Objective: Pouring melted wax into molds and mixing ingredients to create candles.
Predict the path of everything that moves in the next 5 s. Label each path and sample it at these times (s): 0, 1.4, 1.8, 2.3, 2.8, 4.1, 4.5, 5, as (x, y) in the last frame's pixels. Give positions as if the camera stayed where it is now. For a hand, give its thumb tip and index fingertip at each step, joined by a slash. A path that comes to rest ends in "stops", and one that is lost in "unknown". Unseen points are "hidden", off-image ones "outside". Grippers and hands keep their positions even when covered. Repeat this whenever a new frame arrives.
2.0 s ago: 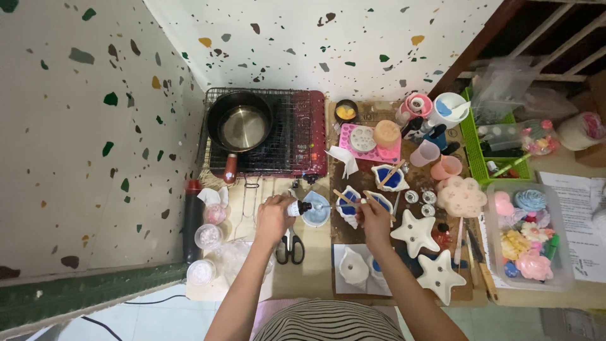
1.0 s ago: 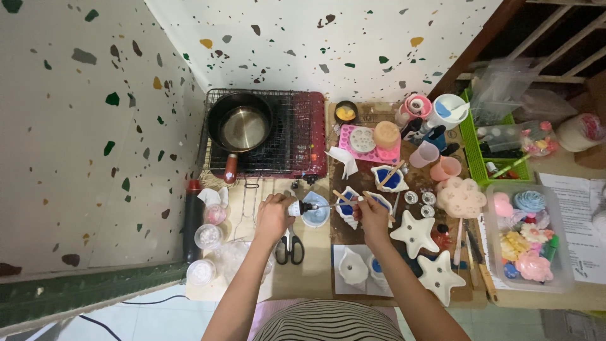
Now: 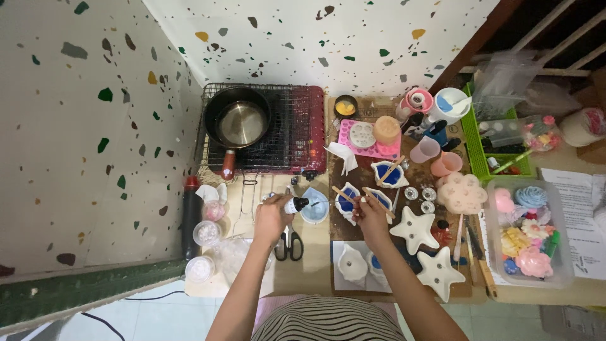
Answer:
small dye bottle with black top and white label: (295, 205) (290, 218) (290, 221) (291, 221) (289, 220) (292, 236) (290, 231) (261, 235)
thin metal stirring stick: (335, 202) hidden hidden hidden hidden hidden hidden (304, 202)
left hand: (290, 217)/(292, 196) (296, 229)/(288, 207) (297, 233)/(288, 209) (298, 233)/(291, 208) (297, 232)/(290, 207) (287, 250)/(302, 224) (290, 246)/(298, 220) (264, 253)/(272, 223)
right hand: (362, 199)/(355, 200) (320, 211)/(318, 207) (315, 202)/(314, 200) (316, 207)/(319, 205) (315, 209)/(318, 206) (306, 208)/(307, 207) (311, 207)/(315, 206) (316, 183)/(319, 179)

